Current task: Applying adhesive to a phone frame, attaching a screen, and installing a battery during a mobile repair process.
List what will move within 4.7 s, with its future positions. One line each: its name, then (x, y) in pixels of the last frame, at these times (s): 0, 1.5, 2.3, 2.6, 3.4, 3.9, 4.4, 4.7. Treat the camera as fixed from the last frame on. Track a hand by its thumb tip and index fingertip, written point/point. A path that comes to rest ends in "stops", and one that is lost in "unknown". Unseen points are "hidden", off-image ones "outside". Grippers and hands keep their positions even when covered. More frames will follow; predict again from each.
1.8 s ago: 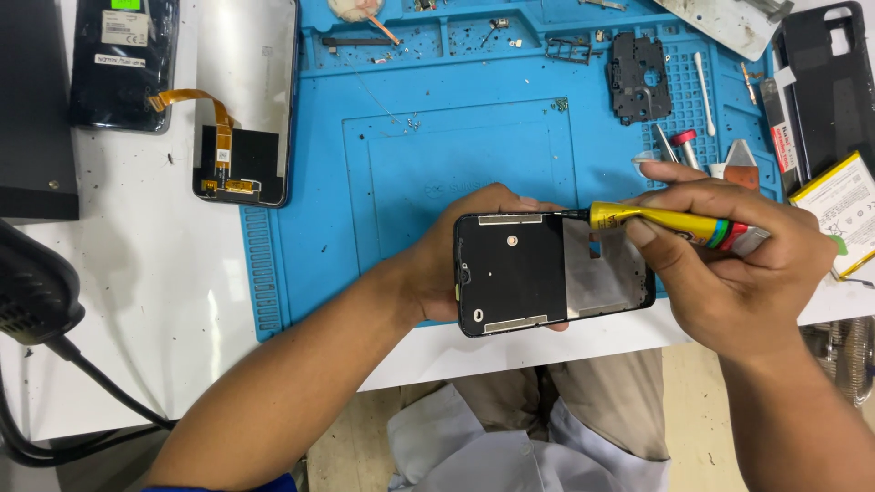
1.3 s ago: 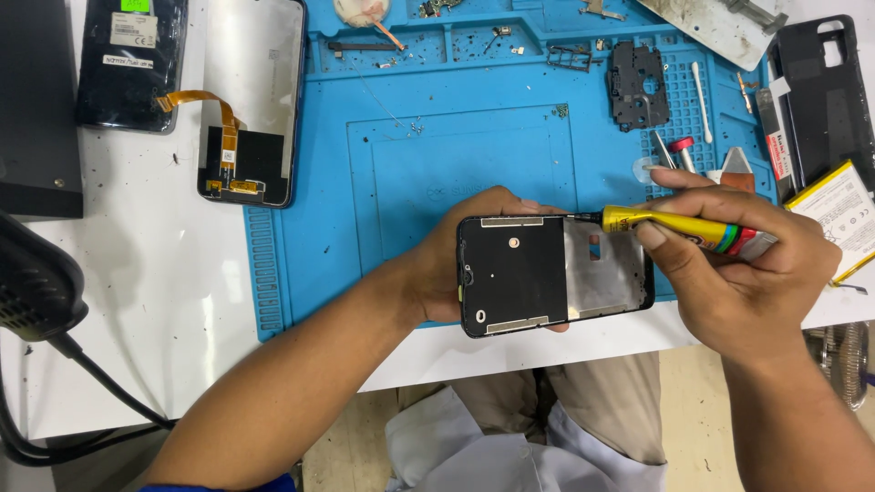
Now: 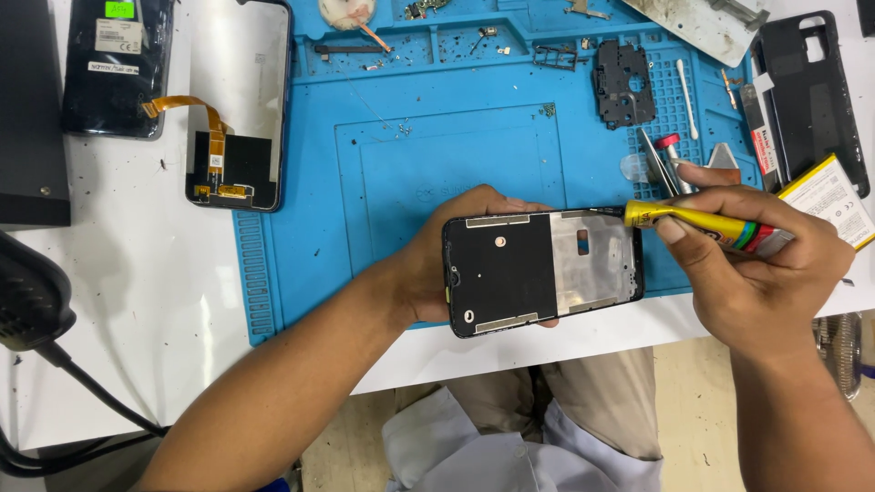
black and silver phone frame: (543, 269) (544, 266) (548, 268) (549, 268) (518, 191) (509, 205) (504, 222) (504, 224)
yellow glue tube: (699, 223) (731, 218) (735, 223) (734, 227) (682, 291) (655, 306) (701, 291) (724, 180)
left hand: (533, 205)/(574, 230) (521, 202)/(564, 218) (523, 207)/(571, 221) (521, 208)/(575, 220) (471, 135)/(531, 138) (460, 128)/(558, 149) (453, 129)/(559, 167) (459, 132)/(553, 166)
right hand: (664, 218)/(686, 208) (694, 212)/(718, 200) (701, 212)/(723, 202) (703, 216)/(725, 206) (686, 309)/(692, 293) (657, 321)/(667, 319) (704, 319)/(714, 291) (700, 187)/(733, 173)

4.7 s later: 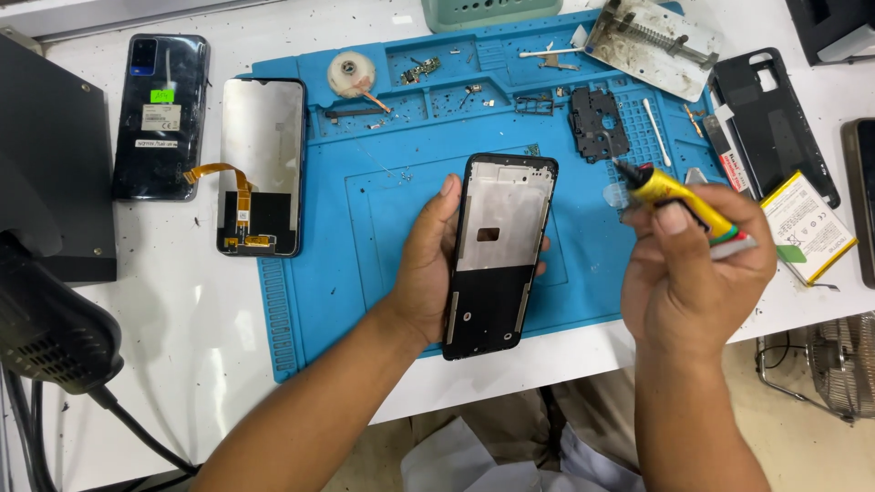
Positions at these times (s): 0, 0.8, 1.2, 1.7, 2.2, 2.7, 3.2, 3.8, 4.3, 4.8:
yellow glue tube: (686, 205) (589, 187) (570, 189) (556, 184) (554, 186) (557, 186) (559, 184) (574, 184) (587, 177) (597, 171)
left hand: (452, 180)/(537, 202) (446, 176)/(526, 191) (446, 176)/(524, 192) (448, 180)/(517, 201) (452, 179)/(516, 200) (450, 179)/(525, 209) (451, 178)/(520, 200) (452, 178)/(519, 193) (446, 178)/(518, 195) (440, 172)/(525, 194)
right hand: (666, 213)/(694, 198) (570, 180)/(587, 166) (544, 177)/(567, 172) (532, 180)/(558, 169) (528, 182)/(552, 170) (532, 183)/(555, 171) (531, 180)/(557, 169) (547, 176)/(571, 169) (563, 167)/(581, 165) (573, 162)/(586, 157)

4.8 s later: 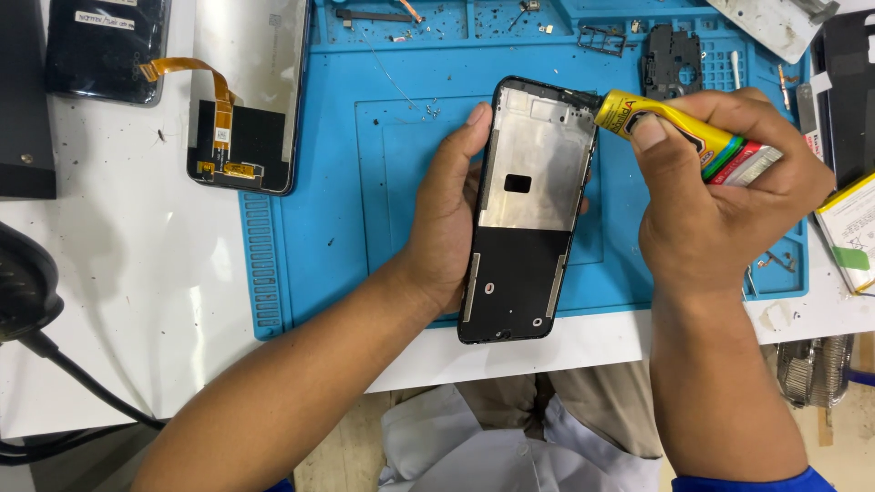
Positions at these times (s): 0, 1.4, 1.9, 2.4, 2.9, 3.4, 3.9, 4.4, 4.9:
black and silver phone frame: (528, 212) (527, 213) (526, 210) (523, 215) (515, 215) (517, 218) (525, 220) (518, 201) (495, 175)
yellow glue tube: (680, 134) (707, 129) (778, 83) (821, 28) outside outside outside stops
left hand: (485, 108)/(586, 152) (483, 112)/(575, 135) (477, 108)/(573, 135) (477, 107)/(577, 128) (461, 105)/(567, 124) (472, 111)/(573, 138) (485, 142)/(582, 154) (476, 122)/(579, 129) (453, 109)/(519, 145)
right hand: (652, 118)/(668, 113) (679, 115)/(713, 111) (792, 95)/(796, 87) (746, 72)/(815, 33) outside outside outside (585, 69)/(575, 14) (358, 189)/(293, 193)

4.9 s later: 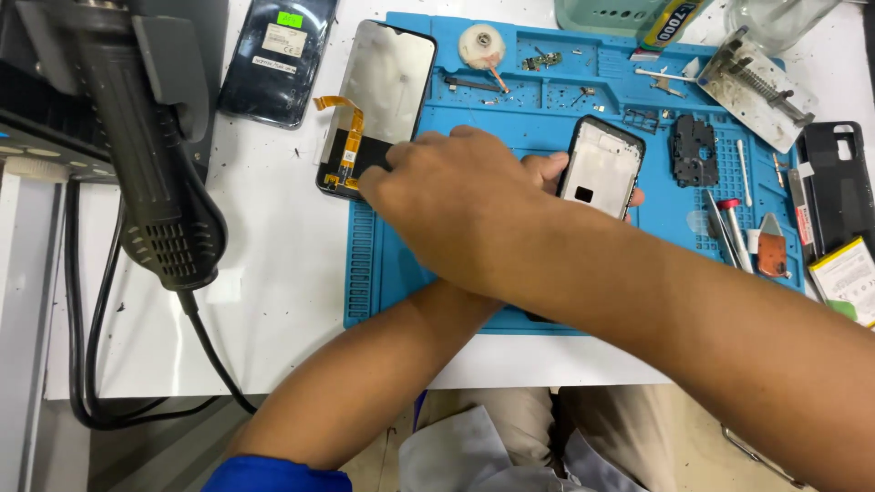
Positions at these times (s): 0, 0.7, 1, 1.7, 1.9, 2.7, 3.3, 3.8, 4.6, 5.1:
black and silver phone frame: (591, 198) (583, 265) (592, 257) (677, 225) (684, 203) (645, 201) (644, 198) (640, 197) (629, 193) (645, 214)
left hand: (566, 148)/(611, 178) (604, 167)/(641, 227) (613, 193)/(636, 240) (636, 215)/(653, 189) (671, 293)/(660, 147) (668, 249)/(651, 154) (662, 230)/(640, 158) (655, 221)/(633, 148) (643, 225)/(624, 151) (661, 252)/(642, 167)
right hand: (462, 205)/(411, 202) (634, 243)/(576, 238) (620, 245)/(572, 242) (680, 298)/(767, 140) (669, 297)/(743, 156) (624, 314)/(682, 155) (785, 305)/(773, 240) (829, 453)/(797, 446) (657, 442)/(650, 426) (720, 413)/(733, 403)

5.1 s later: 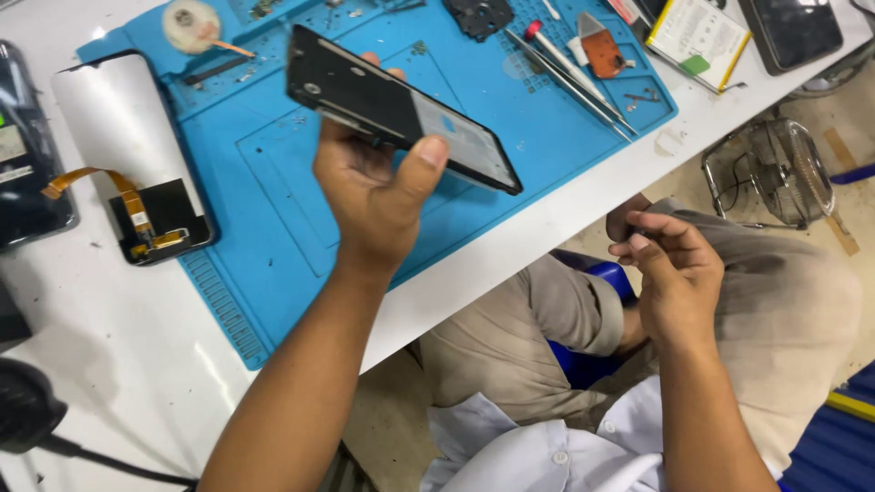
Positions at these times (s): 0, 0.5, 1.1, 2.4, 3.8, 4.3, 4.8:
black and silver phone frame: (399, 115) (421, 110) (357, 83) (375, 88) (427, 92) (437, 95) (431, 98)
phone screen with orange flex cable: (133, 157) (133, 157) (134, 161) (180, 228) outside (544, 48) (523, 49)
left hand: (433, 143)/(370, 70) (446, 145)/(409, 66) (357, 122)/(357, 40) (389, 109)/(360, 45) (451, 153)/(414, 40) (464, 158)/(430, 50) (461, 163)/(424, 52)
right hand: (635, 237)/(642, 221) (411, 342)/(415, 330) (147, 176)/(146, 177) (193, 274)/(224, 227) (603, 71)/outside (576, 116)/(527, 20) (541, 108)/(515, 15)

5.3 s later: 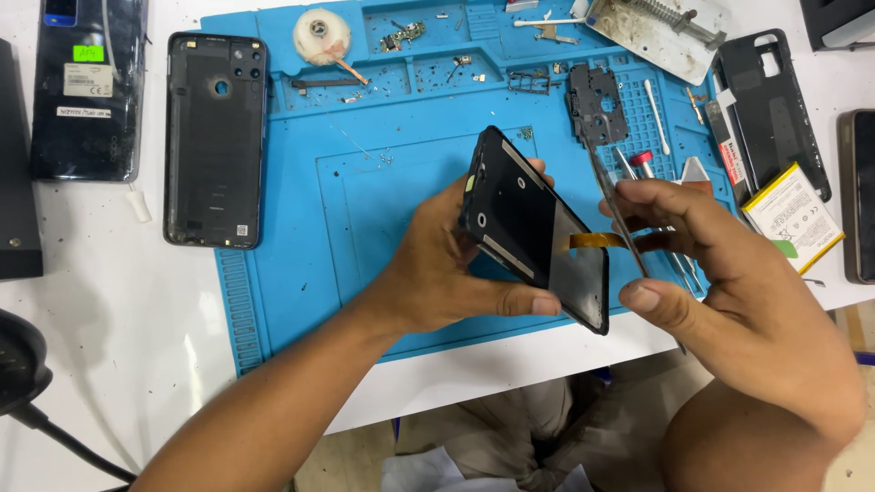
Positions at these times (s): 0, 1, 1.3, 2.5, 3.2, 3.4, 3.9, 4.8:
black and silver phone frame: (536, 230) (532, 241) (530, 239) (544, 244) stops
phone screen with orange flex cable: (622, 225) (589, 233) (579, 240) (564, 243) (560, 240) (559, 240) (552, 239) (550, 245)
left hand: (549, 308)/(541, 176) (537, 277)/(544, 186) (531, 266)/(545, 178) (540, 259)/(544, 178) (547, 251)/(558, 202) (545, 252)/(557, 202) (545, 253)/(557, 194) (543, 257)/(555, 191)
right hand: (630, 286)/(623, 184) (599, 258)/(594, 184) (591, 263)/(569, 197) (561, 263)/(557, 198) (552, 265)/(561, 189) (549, 265)/(561, 187) (546, 271)/(560, 190) (547, 275)/(550, 188)

